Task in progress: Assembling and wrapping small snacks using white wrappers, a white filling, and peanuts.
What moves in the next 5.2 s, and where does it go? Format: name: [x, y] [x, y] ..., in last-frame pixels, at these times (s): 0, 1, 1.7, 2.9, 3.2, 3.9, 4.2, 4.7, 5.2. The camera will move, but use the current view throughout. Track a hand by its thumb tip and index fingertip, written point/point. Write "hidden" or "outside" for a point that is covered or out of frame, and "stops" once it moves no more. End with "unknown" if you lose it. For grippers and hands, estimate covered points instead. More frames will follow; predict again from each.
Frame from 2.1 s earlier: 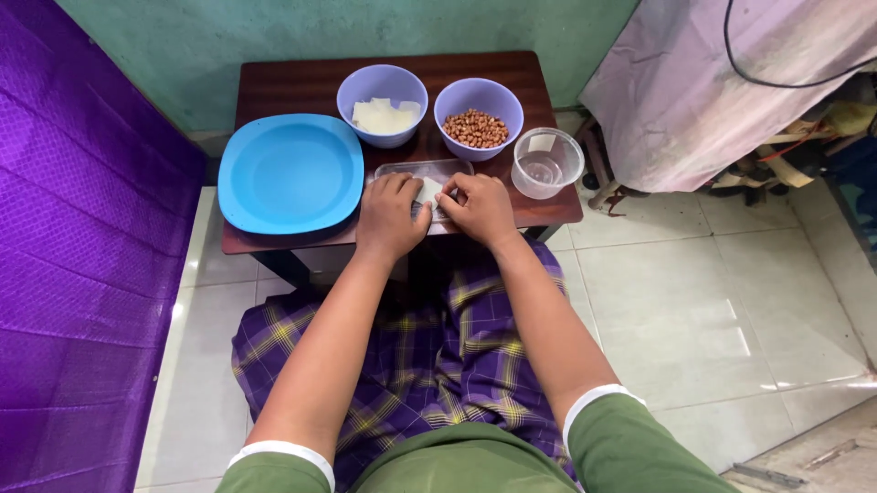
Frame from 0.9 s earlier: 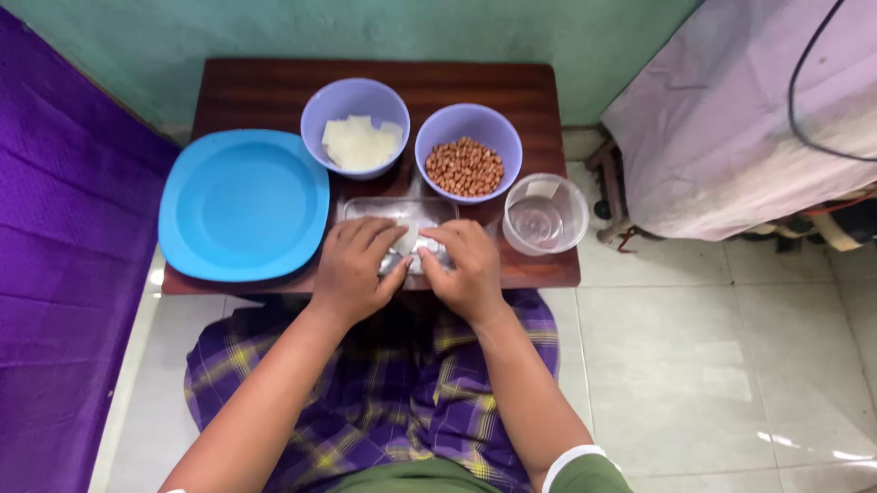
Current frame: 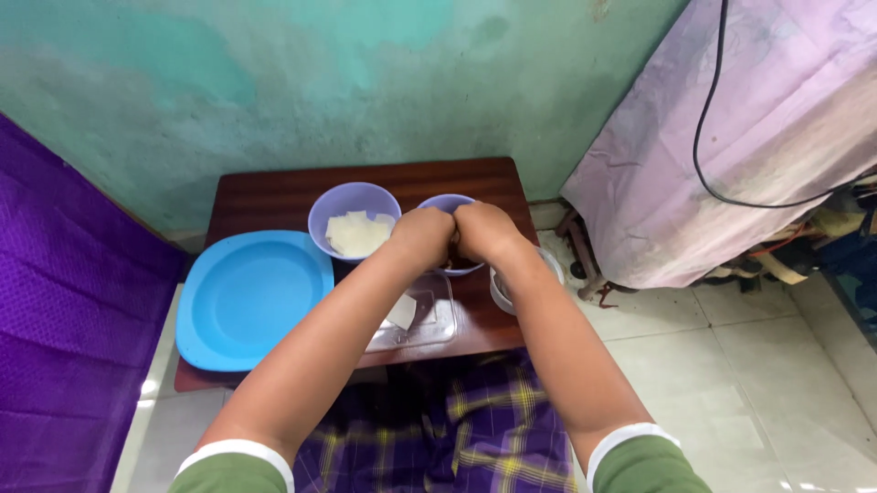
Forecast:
left hand: [441, 248]/[443, 243] [400, 326]/[403, 310] [396, 302]/[392, 291] [392, 302]/[392, 287] [392, 303]/[392, 289] stops
right hand: [460, 240]/[460, 238] [411, 312]/[407, 303] [403, 293]/[402, 285] [399, 308]/[403, 299] stops

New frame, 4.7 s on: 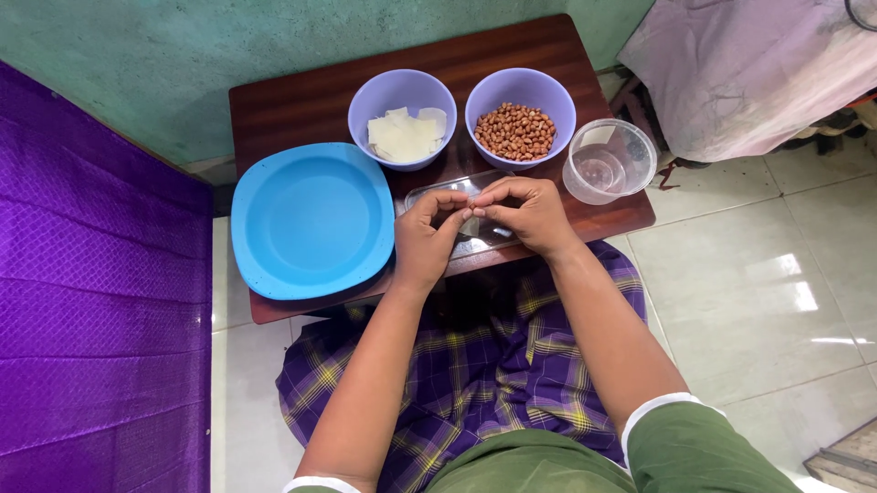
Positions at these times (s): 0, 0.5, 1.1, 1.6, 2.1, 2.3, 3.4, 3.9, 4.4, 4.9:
right hand: [473, 214]/[477, 205] [472, 215]/[478, 205] [470, 212]/[475, 183] stops

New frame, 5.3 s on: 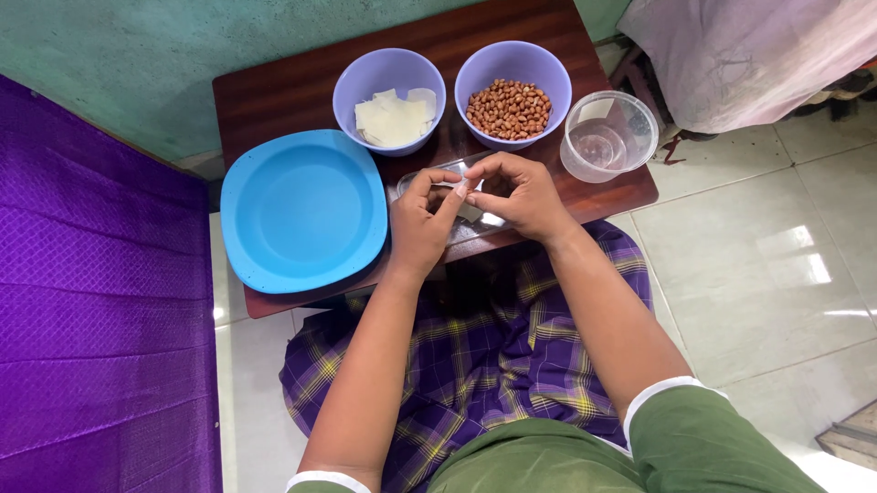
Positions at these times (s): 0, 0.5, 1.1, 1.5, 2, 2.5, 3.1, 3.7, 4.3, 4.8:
left hand: [461, 191]/[462, 179] [465, 190]/[462, 180] [465, 194]/[458, 191] [462, 192]/[446, 199] [463, 192]/[448, 199] [464, 193]/[447, 202] [467, 195]/[448, 203] [470, 197]/[451, 205] [466, 201]/[456, 206] [466, 203]/[454, 195]

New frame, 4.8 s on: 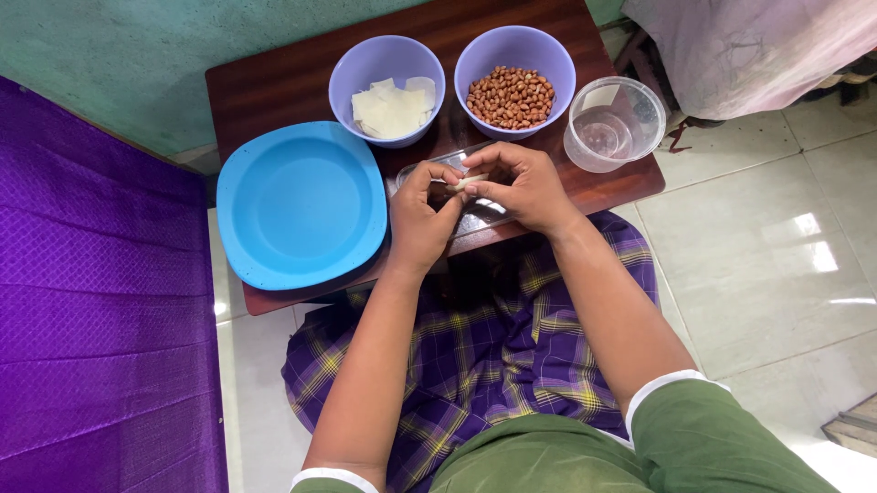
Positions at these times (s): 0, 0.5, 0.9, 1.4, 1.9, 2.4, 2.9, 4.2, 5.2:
left hand: [467, 195]/[454, 187] [463, 194]/[453, 183] [465, 193]/[454, 182] [468, 183]/[455, 181] [470, 187]/[458, 180] [472, 191]/[461, 180] [473, 189]/[460, 181] [472, 188]/[455, 174] [479, 190]/[465, 169]
right hand: [463, 186]/[465, 161] [463, 189]/[465, 165] [464, 192]/[466, 166] [462, 191]/[463, 165] [463, 192]/[465, 156] [467, 193]/[466, 149] [469, 190]/[470, 141] [471, 185]/[477, 159] [465, 187]/[477, 161]

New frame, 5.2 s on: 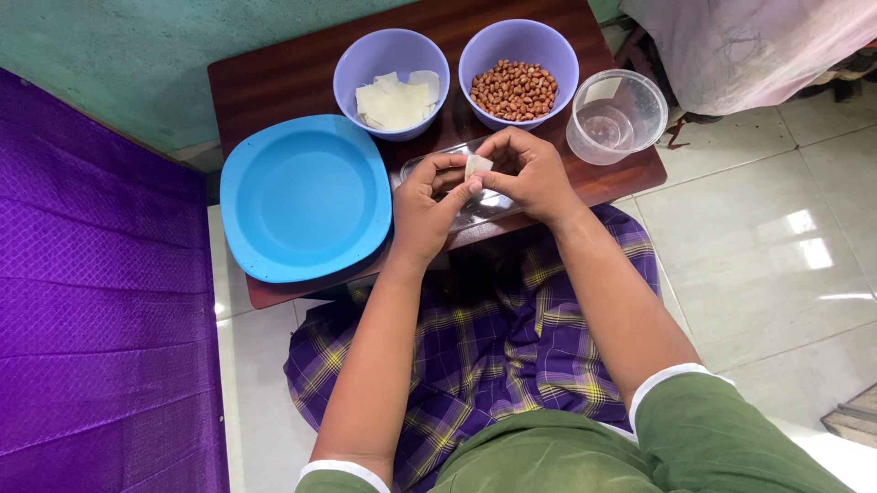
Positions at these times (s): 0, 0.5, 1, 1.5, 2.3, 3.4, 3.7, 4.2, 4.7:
small white square wrapper: [478, 167] [476, 178] [472, 178] [469, 174] [469, 187] [474, 194] [475, 198] stops
left hand: [483, 181]/[469, 159] [486, 190]/[474, 172] [483, 192]/[471, 175] [470, 182]/[465, 163] [465, 175]/[465, 163] [471, 178]/[470, 166] [471, 182]/[473, 169] stops
right hand: [469, 178]/[480, 153] [468, 185]/[477, 162] [467, 185]/[477, 175] [470, 183]/[478, 178] [464, 186]/[459, 158] [465, 183]/[461, 160] [466, 182]/[461, 162] [466, 183]/[461, 168] [469, 183]/[464, 172]

